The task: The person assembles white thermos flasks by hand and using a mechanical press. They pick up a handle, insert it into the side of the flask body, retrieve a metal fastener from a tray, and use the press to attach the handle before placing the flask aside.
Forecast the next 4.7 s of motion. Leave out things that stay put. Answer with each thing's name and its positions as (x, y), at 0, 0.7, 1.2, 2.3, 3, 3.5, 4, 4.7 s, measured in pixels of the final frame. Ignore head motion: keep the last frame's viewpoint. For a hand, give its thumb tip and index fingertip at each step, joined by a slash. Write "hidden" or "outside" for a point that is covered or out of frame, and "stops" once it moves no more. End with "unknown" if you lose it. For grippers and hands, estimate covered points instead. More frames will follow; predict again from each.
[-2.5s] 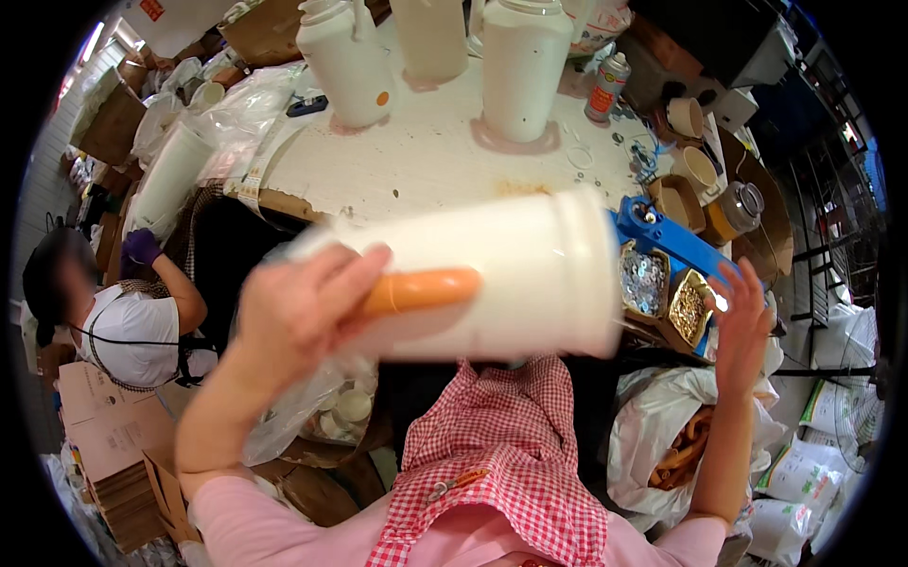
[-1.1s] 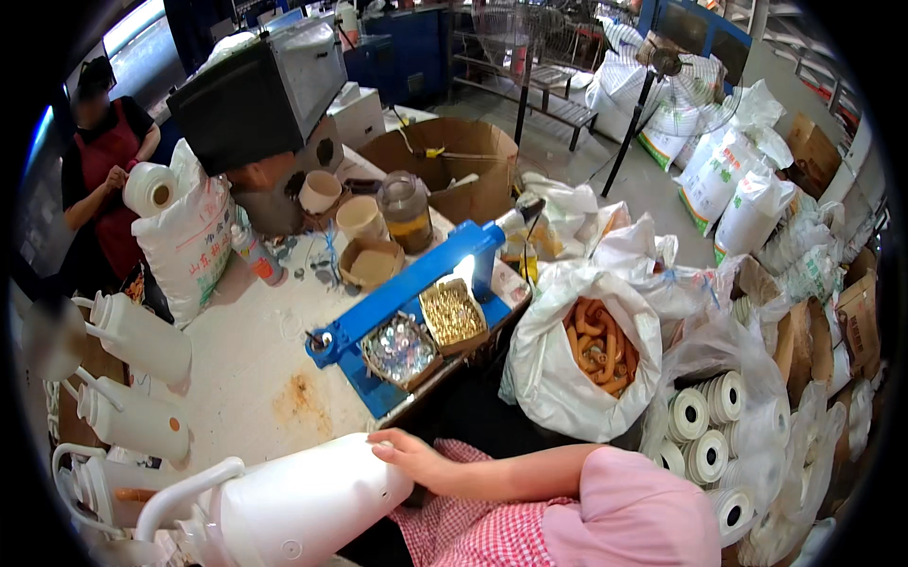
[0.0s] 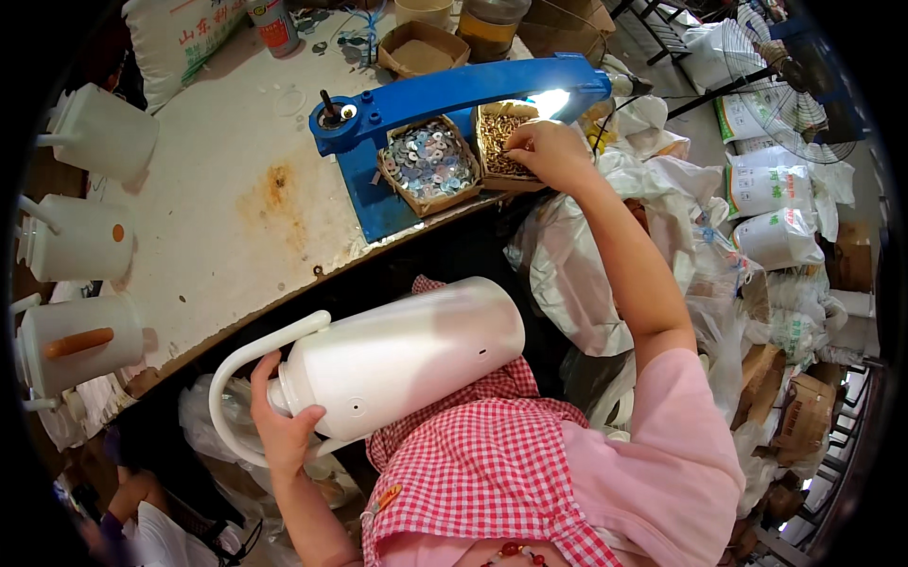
white thermos flask body: (397, 360) (371, 366) (368, 367) (372, 367) (376, 364) (370, 371) (278, 377) (278, 95)
small silver washer: hidden hidden hidden hidden (426, 152) (335, 81) (342, 86) hidden
left hand: (326, 408)/(280, 358) (321, 401)/(286, 363) (320, 398)/(288, 360) (314, 392)/(285, 357) (309, 385)/(284, 357) (282, 383)/(280, 366) (163, 463)/(167, 454) (162, 176)/(186, 170)
right hand: (513, 151)/(513, 146) (342, 81)/(335, 80) (347, 77)/(345, 76) (367, 99)/(368, 91) (434, 154)/(430, 149) (355, 88)/(350, 86) (392, 271)/(382, 254) (507, 47)/(483, 46)

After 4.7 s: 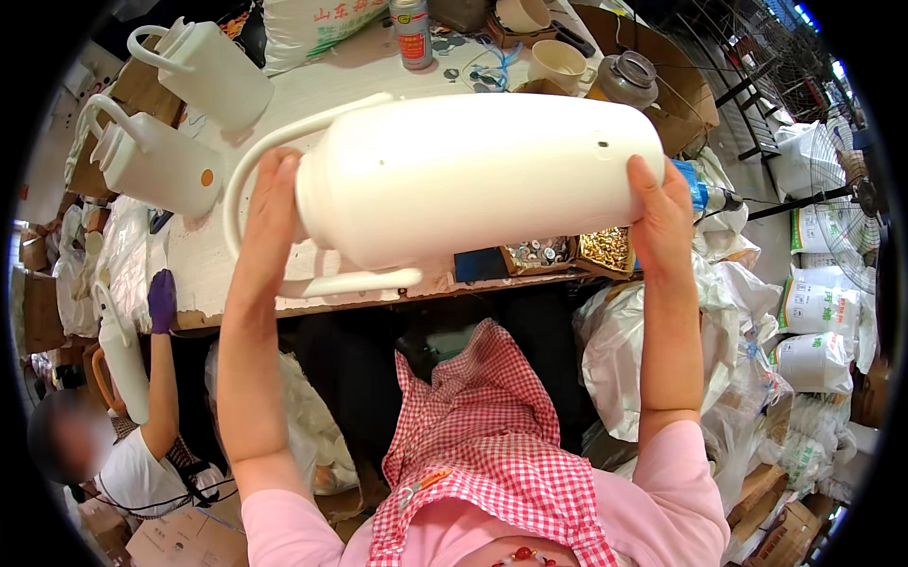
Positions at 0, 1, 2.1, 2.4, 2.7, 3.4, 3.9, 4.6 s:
white thermos flask body: (475, 177) (531, 175) (537, 164) (525, 157) (536, 161) (536, 197) (535, 210) (541, 210)
orange curved handle: hidden hidden hidden (687, 351) (700, 338) (608, 149) (606, 141) (589, 101)
left hand: (286, 157)/(308, 158) (377, 138)/(394, 152) (450, 130)/(440, 97) (444, 128)/(436, 97) (443, 138)/(438, 99) (518, 165)/(488, 115) (530, 163)/(499, 112) (532, 158)/(508, 126)
right hand: (636, 153)/(613, 139) (674, 162)/(656, 153) (652, 311)/(654, 313) (667, 367)/(677, 355) (679, 355)/(689, 343) (499, 111)/(520, 125) (514, 87)/(541, 114) (520, 105)/(551, 101)

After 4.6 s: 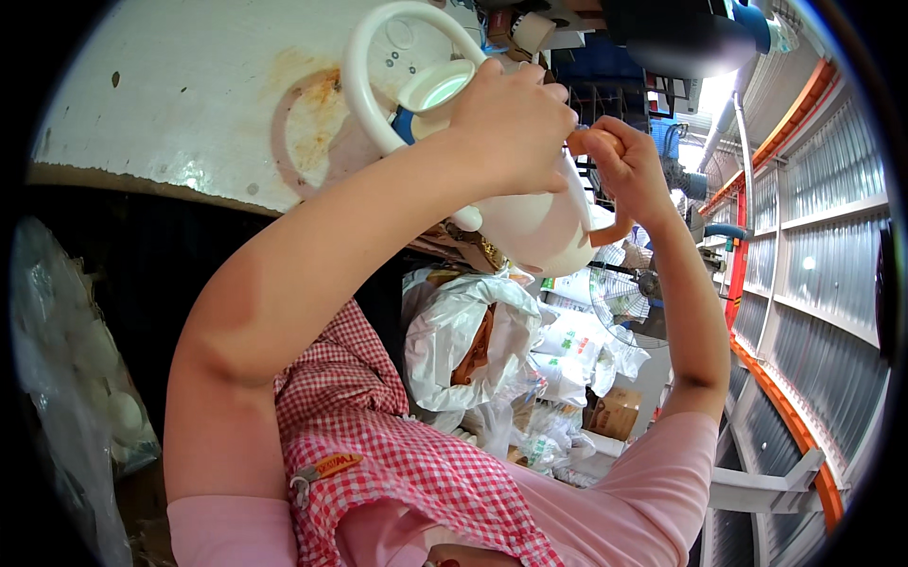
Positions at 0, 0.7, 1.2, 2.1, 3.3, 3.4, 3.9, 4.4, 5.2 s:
white thermos flask body: (522, 206) (524, 204) (522, 204) (523, 206) (527, 199) (527, 198) (522, 200) (533, 198) (453, 105)
orange curved handle: (620, 177) (620, 197) (616, 169) (617, 183) (599, 158) (598, 158) (594, 156) (595, 157) (556, 19)
left hand: (550, 171)/(545, 134) (554, 173)/(550, 130) (550, 175)/(549, 129) (553, 175)/(549, 130) (546, 176)/(552, 129) (546, 176)/(552, 128) (544, 176)/(549, 127) (530, 168)/(544, 123) outside
right hand: (579, 138)/(581, 145) (588, 134)/(583, 150) (584, 143)/(591, 145) (594, 130)/(587, 146) (569, 152)/(589, 148) (569, 153)/(588, 148) (564, 151)/(582, 149) (630, 168)/(638, 159) (522, 256)/(513, 253)

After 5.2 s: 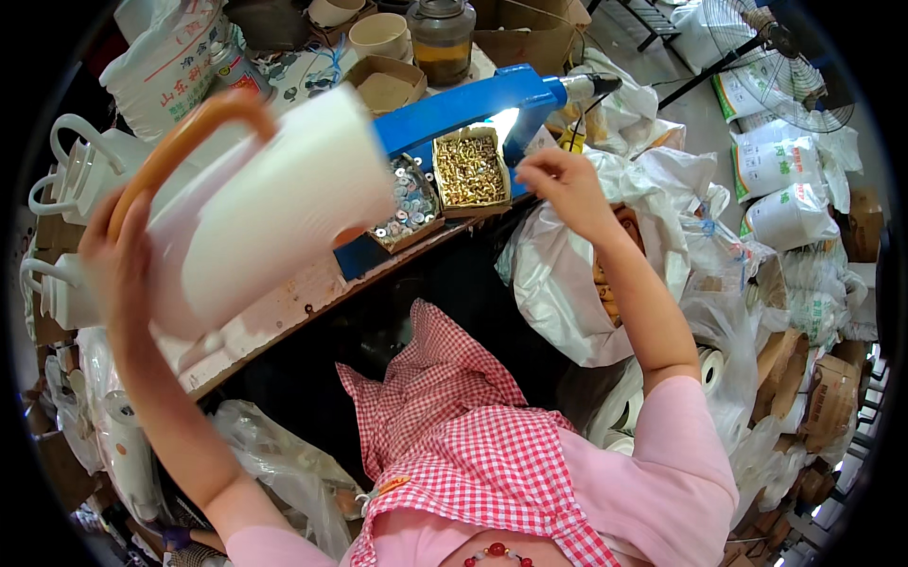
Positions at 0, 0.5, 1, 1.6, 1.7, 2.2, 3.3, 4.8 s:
white thermos flask body: (248, 220) (243, 369) (258, 359) (251, 362) (250, 363) (251, 364) (260, 357) (220, 238)
orange curved handle: (182, 137) (166, 348) (188, 342) (193, 350) (191, 352) (192, 356) (195, 342) (158, 205)
small brass rivet: hidden hidden (482, 158) (316, 142) (318, 144) (309, 145) (308, 131) hidden
left hand: (127, 210)/(125, 199) (157, 396)/(147, 385) (177, 388)/(164, 377) (187, 392)/(171, 380) (187, 395)/(171, 382) (186, 399)/(169, 384) (183, 389)/(166, 375) (148, 256)/(126, 249)
right hand: (515, 162)/(513, 164) (467, 172)/(466, 167) (470, 165)/(479, 161) (278, 155)/(276, 149) (272, 160)/(271, 155) (266, 168)/(273, 159) (386, 214)/(379, 210) (316, 176)/(303, 161)

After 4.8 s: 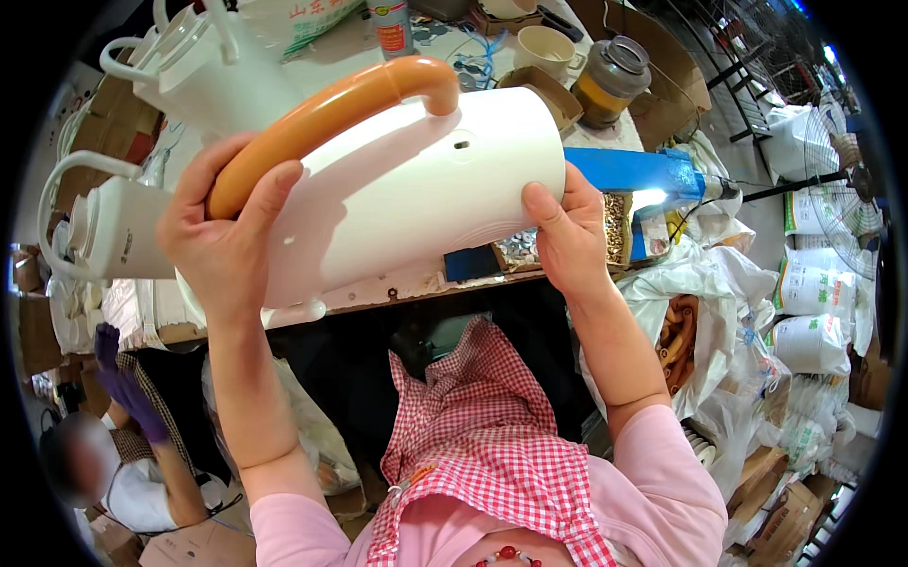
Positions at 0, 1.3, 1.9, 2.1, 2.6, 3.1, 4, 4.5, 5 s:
white thermos flask body: (397, 191) (413, 206) (410, 198) (414, 199) (413, 171) (325, 303) (496, 391) (493, 418) (479, 420)
orange curved handle: (326, 113) (420, 112) (415, 118) (419, 120) (433, 111) (232, 334) (447, 414) (461, 451) (450, 465)
white round base cap: hidden hidden hidden hidden hidden hidden (710, 377) (619, 321) (615, 332)
left hand: (287, 166)/(254, 143) (444, 123)/(412, 123) (439, 140)/(398, 124) (443, 144)/(402, 127) (438, 127)/(410, 113) (271, 274)/(270, 255) (441, 446)/(435, 419) (449, 477)/(439, 455) (438, 481)/(431, 466)
right hand: (532, 185)/(508, 157) (506, 162)/(484, 163) (498, 164)/(485, 167) (501, 167)/(488, 169) (487, 167)/(487, 167) (700, 410)/(709, 410) (716, 436)/(745, 396) (614, 416)/(639, 349) (606, 427)/(627, 353)

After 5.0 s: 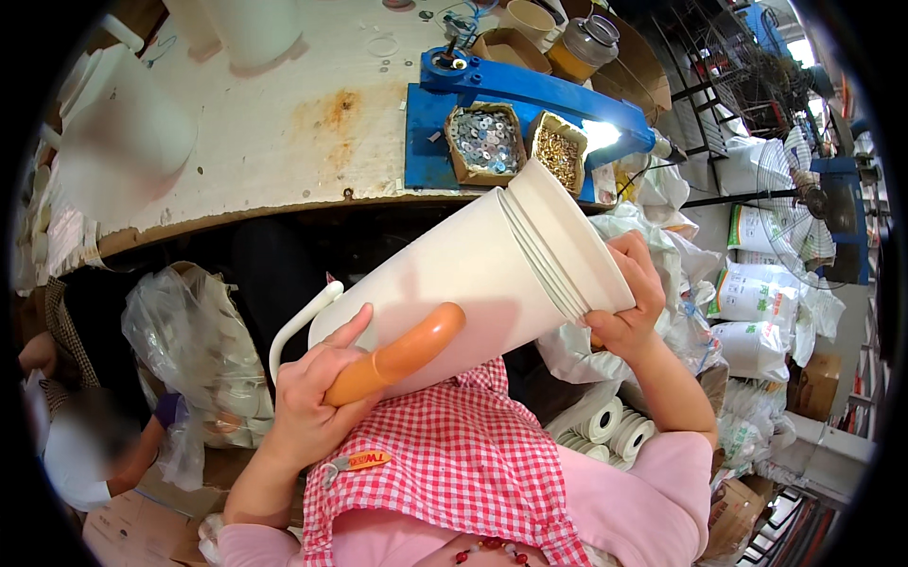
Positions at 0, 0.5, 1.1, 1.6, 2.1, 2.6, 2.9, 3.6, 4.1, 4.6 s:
white thermos flask body: (433, 301) (421, 287) (42, 277) (67, 168) (77, 173) stops
white thermos flask body with stickers: (125, 125) (125, 125) (125, 125) (125, 125) (116, 104) (268, 249) (284, 255) (382, 294) (379, 292) (373, 283)
orange curved handle: (396, 357) (442, 357) (64, 287) (71, 185) (72, 204) stops
white round base cap: (570, 238) (541, 192) (143, 214) (128, 194) (131, 187) stops
small brass rivet: hidden hidden hidden hidden hidden hidden hidden hidden (564, 143) (458, 42)
left hand: (380, 386)/(373, 360) (414, 398)/(406, 373) (83, 279)/(80, 264) (98, 185)/(100, 168) unknown
right hand: (571, 317)/(588, 240) (543, 227)/(544, 206) (541, 190)/(517, 189) (510, 231)/(498, 237) (455, 258)/(446, 260) (367, 162)/(372, 144) (393, 211)/(373, 197) (574, 179)/(571, 176) (562, 147)/(564, 147) (475, 42)/(473, 35)

